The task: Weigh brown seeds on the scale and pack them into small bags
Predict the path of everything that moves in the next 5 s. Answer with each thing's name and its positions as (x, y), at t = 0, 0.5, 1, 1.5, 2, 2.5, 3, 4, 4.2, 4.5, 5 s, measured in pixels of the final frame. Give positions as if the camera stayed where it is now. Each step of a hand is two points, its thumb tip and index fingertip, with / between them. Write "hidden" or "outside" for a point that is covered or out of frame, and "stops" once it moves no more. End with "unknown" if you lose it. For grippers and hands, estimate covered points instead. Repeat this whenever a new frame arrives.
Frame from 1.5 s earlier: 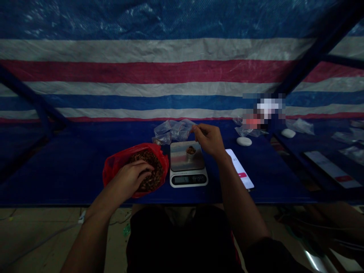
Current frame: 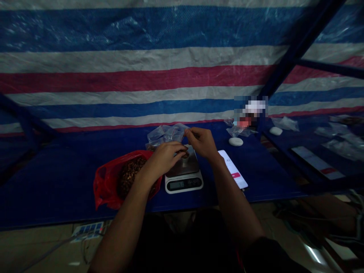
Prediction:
small clear plastic cup: (185, 158) (185, 158) (185, 158) (185, 158) (185, 158) (185, 158) (184, 157) (178, 150) stops
small clear zip bag: (154, 143) (154, 143) (154, 143) (154, 143) (154, 143) (158, 142) (154, 139) (167, 154) (165, 154) stops
left hand: (186, 153)/(189, 154) (186, 154)/(189, 154) (184, 154)/(188, 150) (186, 155)/(189, 153) (180, 150)/(182, 144) (163, 150)/(164, 139) (151, 131)/(151, 128) (172, 162)/(174, 145) (171, 159)/(172, 147) stops
right hand: (185, 131)/(185, 140) (185, 130)/(185, 140) (183, 131)/(182, 142) (183, 131)/(182, 141) (185, 132)/(183, 139) (193, 149)/(184, 147) (185, 162)/(182, 155) (178, 157)/(173, 150) (177, 157)/(172, 151) (175, 157)/(172, 150) (172, 155)/(169, 150)

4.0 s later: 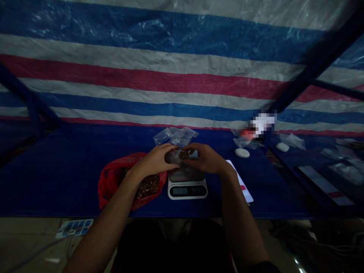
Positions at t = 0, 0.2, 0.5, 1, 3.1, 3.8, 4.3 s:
left hand: (178, 165)/(181, 148) (177, 162)/(179, 150) (176, 163)/(179, 151) (175, 161)/(178, 151) (162, 149)/(169, 133) (173, 154)/(177, 145) (173, 153)/(176, 146)
right hand: (185, 161)/(181, 154) (184, 161)/(179, 154) (182, 161)/(179, 153) (179, 159)/(177, 153) (175, 153)/(175, 154) (181, 145)/(183, 149) (179, 144)/(181, 148)

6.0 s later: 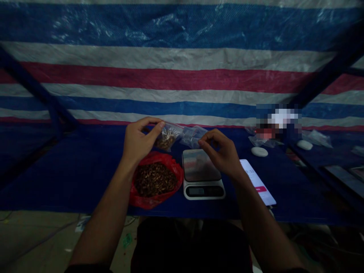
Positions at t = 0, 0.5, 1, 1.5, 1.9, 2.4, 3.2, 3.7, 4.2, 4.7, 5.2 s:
small clear zip bag: (168, 136) (163, 143) stops
red plastic bag of brown seeds: (152, 180) (146, 184) (148, 181) stops
left hand: (165, 125)/(166, 125) (152, 169)/(146, 152) (140, 159)/(148, 160) (147, 179)/(150, 172) (152, 190)/(154, 182) (149, 182)/(153, 178) (156, 178)/(164, 171) (154, 172)/(160, 176) (161, 171)/(169, 171) (168, 168)/(173, 170) (164, 171)/(170, 172)
right hand: (197, 144)/(200, 148) (166, 185)/(160, 188) (161, 176)/(155, 170) (156, 172)/(151, 169) (157, 167)/(155, 170) (160, 168)/(158, 173) (206, 156)/(206, 164) (204, 157)/(203, 164) (206, 159)/(202, 164) (194, 172)/(193, 168) (189, 173)/(194, 173)

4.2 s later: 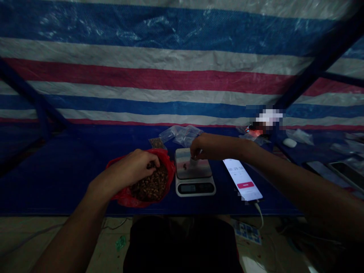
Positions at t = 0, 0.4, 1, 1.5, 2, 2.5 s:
left hand: (153, 169)/(161, 170) (160, 166)/(165, 168) (156, 170)/(162, 170) (166, 164)/(171, 167) (196, 155)/(200, 157) (197, 156)/(203, 153)
right hand: (197, 156)/(194, 161) (185, 169)/(185, 165) (181, 170)/(185, 170) (196, 157)/(193, 159) (208, 149)/(203, 149) (211, 148)/(207, 146)

